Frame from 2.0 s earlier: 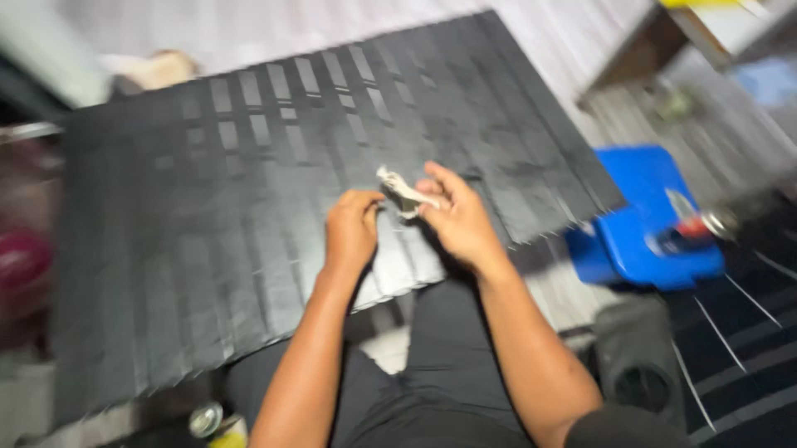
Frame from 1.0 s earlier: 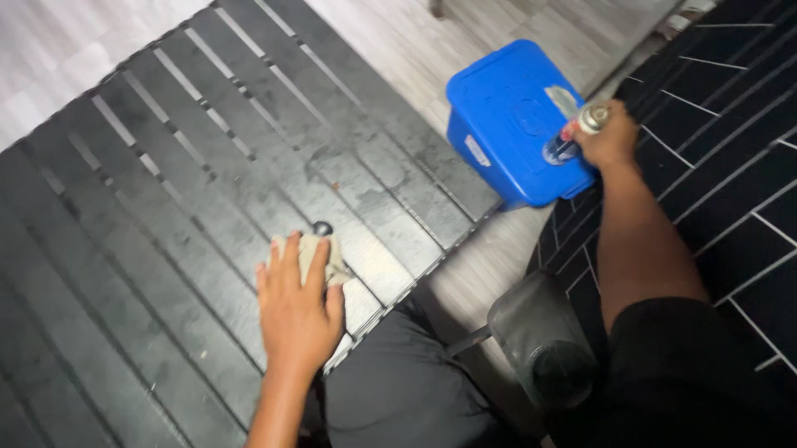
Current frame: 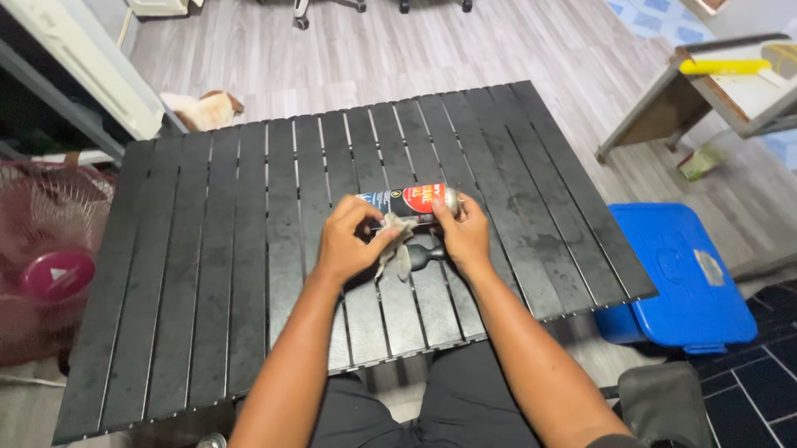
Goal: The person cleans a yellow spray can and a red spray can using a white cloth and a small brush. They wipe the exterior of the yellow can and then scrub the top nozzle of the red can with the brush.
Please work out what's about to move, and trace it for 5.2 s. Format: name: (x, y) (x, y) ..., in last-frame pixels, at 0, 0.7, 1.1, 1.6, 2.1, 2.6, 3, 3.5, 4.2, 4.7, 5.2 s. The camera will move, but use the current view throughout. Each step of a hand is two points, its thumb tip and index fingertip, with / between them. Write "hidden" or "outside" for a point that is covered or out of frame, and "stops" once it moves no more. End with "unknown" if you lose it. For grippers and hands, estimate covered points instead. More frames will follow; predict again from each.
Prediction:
red butane spray can: (406, 202) (311, 177) (292, 171) (321, 197) (333, 196) (369, 206) (388, 207) (377, 205) (368, 209) stops
small black-handled brush: (420, 256) (387, 231) (417, 220) (402, 249) (423, 228) (453, 201) (441, 205) (432, 224) (436, 222) (431, 200) (422, 172)
white cloth: (395, 246) (361, 220) (388, 214) (365, 254) (365, 273) stops
left hand: (394, 231)/(380, 214) (356, 204)/(316, 173) (311, 187)/(287, 175) (342, 212)/(316, 199) (344, 213)/(314, 197) (372, 224)/(341, 211) (388, 241)/(386, 185) (408, 227)/(397, 196) stops
right hand: (439, 200)/(441, 192) (380, 244)/(390, 218) (403, 237)/(413, 201) (402, 262)/(391, 233) (435, 231)/(421, 207) (451, 202)/(457, 193) (438, 203)/(449, 196) (424, 220)/(436, 213) (436, 209)/(447, 205) (427, 201)/(438, 195) (419, 178)/(429, 175)

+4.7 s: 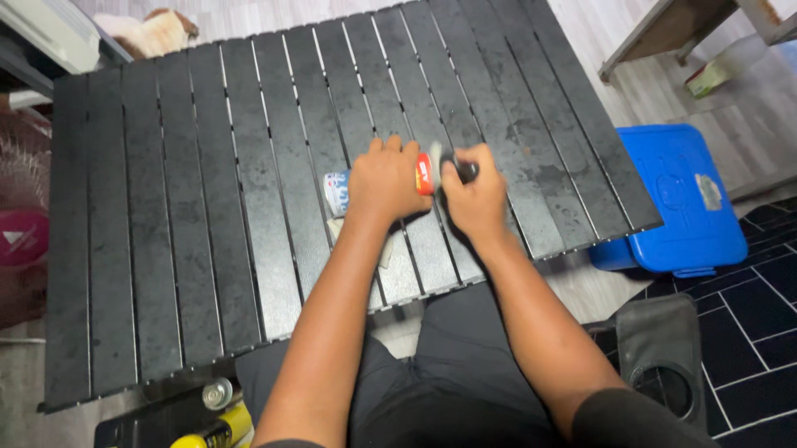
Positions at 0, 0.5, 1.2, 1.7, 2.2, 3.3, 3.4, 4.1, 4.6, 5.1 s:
red butane spray can: (381, 184) (383, 188) (388, 189) (386, 187) (386, 187) (387, 170) (386, 168) (388, 171) stops
small black-handled brush: (453, 168) (442, 136) (443, 137) (453, 147) (448, 144) (453, 155) (455, 172) (456, 178) (446, 137) (457, 163)
left hand: (428, 202)/(413, 162) (427, 200)/(415, 165) (438, 211)/(420, 169) (438, 208)/(420, 165) (438, 207)/(419, 165) (429, 192)/(413, 146) stops
right hand: (449, 169)/(461, 162) (439, 143)/(450, 140) (441, 141)/(454, 138) (451, 140)/(461, 143) (448, 140)/(458, 143) (447, 157)/(459, 152) (445, 169)/(457, 163) (445, 164)/(458, 161) (440, 141)/(454, 135) (445, 157)/(459, 154)

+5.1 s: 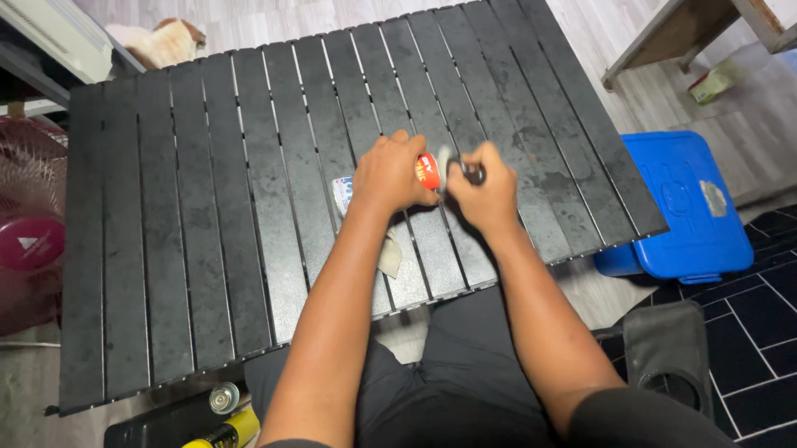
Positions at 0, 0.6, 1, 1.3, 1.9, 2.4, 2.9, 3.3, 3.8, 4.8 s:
small black-handled brush: (460, 171) (449, 162) (452, 183) (451, 186) (452, 184) (454, 174) (450, 160) (452, 179) (450, 160) (459, 187)
left hand: (429, 201)/(418, 157) (434, 197)/(419, 154) (423, 201)/(411, 145) (426, 194)/(412, 147) (421, 190)/(413, 145) (424, 192)/(413, 147) (422, 186)/(415, 141) (418, 194)/(410, 145) (423, 202)/(419, 153) (431, 202)/(417, 159)

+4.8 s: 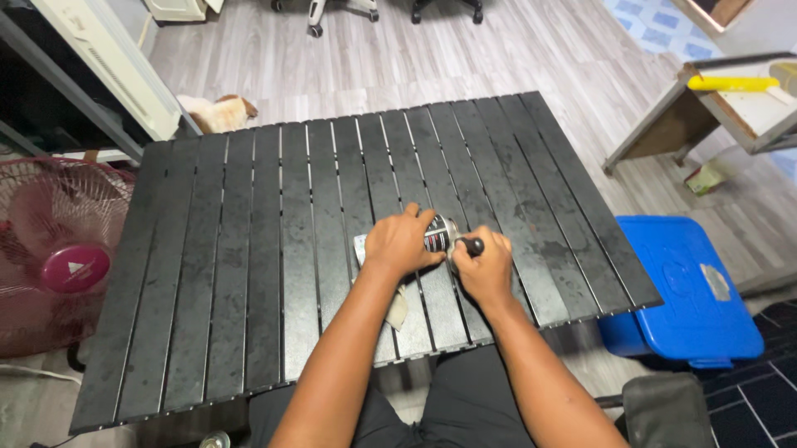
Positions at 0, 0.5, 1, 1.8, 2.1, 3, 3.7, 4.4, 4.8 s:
red butane spray can: (406, 241) (402, 242) (406, 239) (407, 251) (410, 250) (408, 252) (406, 250) (405, 254) (412, 258)
small black-handled brush: (463, 245) (458, 230) (453, 247) (435, 210) (437, 208) (446, 232) (442, 260) (429, 231) (426, 202)
left hand: (439, 257)/(427, 219) (439, 257)/(427, 220) (430, 249)/(392, 213) (430, 263)/(392, 228) (433, 265)/(395, 228) (431, 266)/(398, 224) (432, 259)/(396, 222) (438, 269)/(398, 228) (436, 270)/(397, 229)
right hand: (458, 237)/(467, 233) (455, 229)/(463, 222) (447, 227)/(458, 225) (432, 207)/(441, 212) (428, 205)/(435, 208) (431, 221)/(428, 216) (436, 233)/(448, 236) (430, 219)/(436, 212) (411, 214)/(420, 199)

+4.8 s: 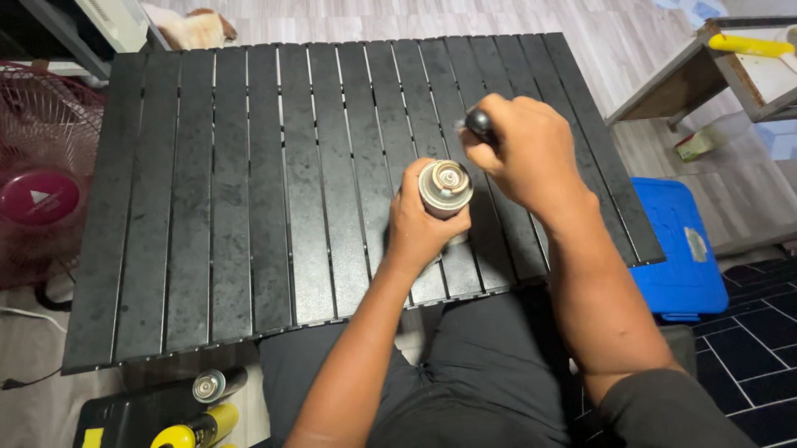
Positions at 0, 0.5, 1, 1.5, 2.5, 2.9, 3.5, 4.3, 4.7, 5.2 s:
small black-handled brush: (476, 127) (466, 131) (447, 134) (451, 144) (485, 159) (464, 152) (466, 157) (445, 168) (472, 145) (484, 202)
right hand: (458, 139)/(469, 123) (457, 145)/(472, 133) (446, 146)/(456, 126) (443, 144)/(458, 131) (471, 147)/(485, 144) (467, 148)/(480, 142) (458, 158)/(475, 149) (446, 169)/(470, 156) (471, 142)/(477, 149) (473, 172)/(483, 178)

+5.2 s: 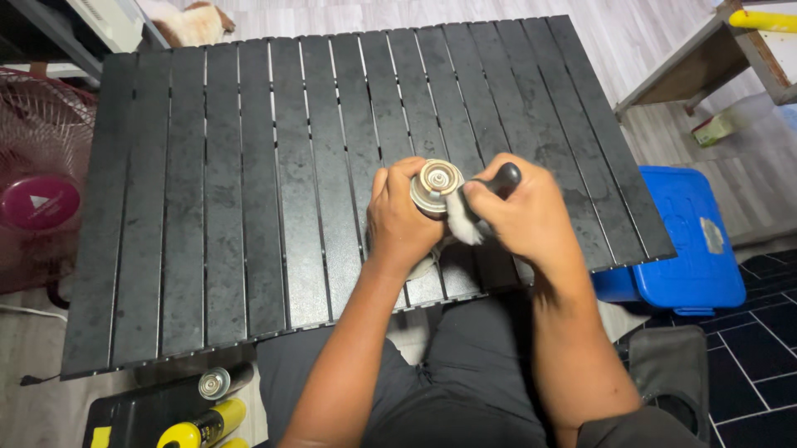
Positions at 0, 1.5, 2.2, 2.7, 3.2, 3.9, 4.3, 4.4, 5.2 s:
red butane spray can: (436, 189) (440, 188) (435, 189) (438, 191) (443, 192) (428, 199) (417, 197) (427, 186) (419, 196)
small black-handled brush: (481, 203) (491, 162) (480, 168) (475, 206) (489, 220) (364, 210) (375, 163) (397, 204) (386, 145)
left hand: (457, 199)/(419, 164) (454, 189)/(419, 169) (454, 193)/(418, 171) (452, 197)/(417, 172) (465, 204)/(424, 154) (378, 212)/(360, 192) (386, 166)/(371, 153) (395, 180)/(383, 168) (398, 150)/(376, 126)
right hand: (469, 172)/(480, 177) (480, 156)/(489, 155) (470, 164)/(480, 158) (471, 174)/(476, 172) (481, 207)/(490, 194) (441, 207)/(444, 151) (398, 226)/(424, 157) (400, 217)/(428, 153) (400, 228)/(424, 156)

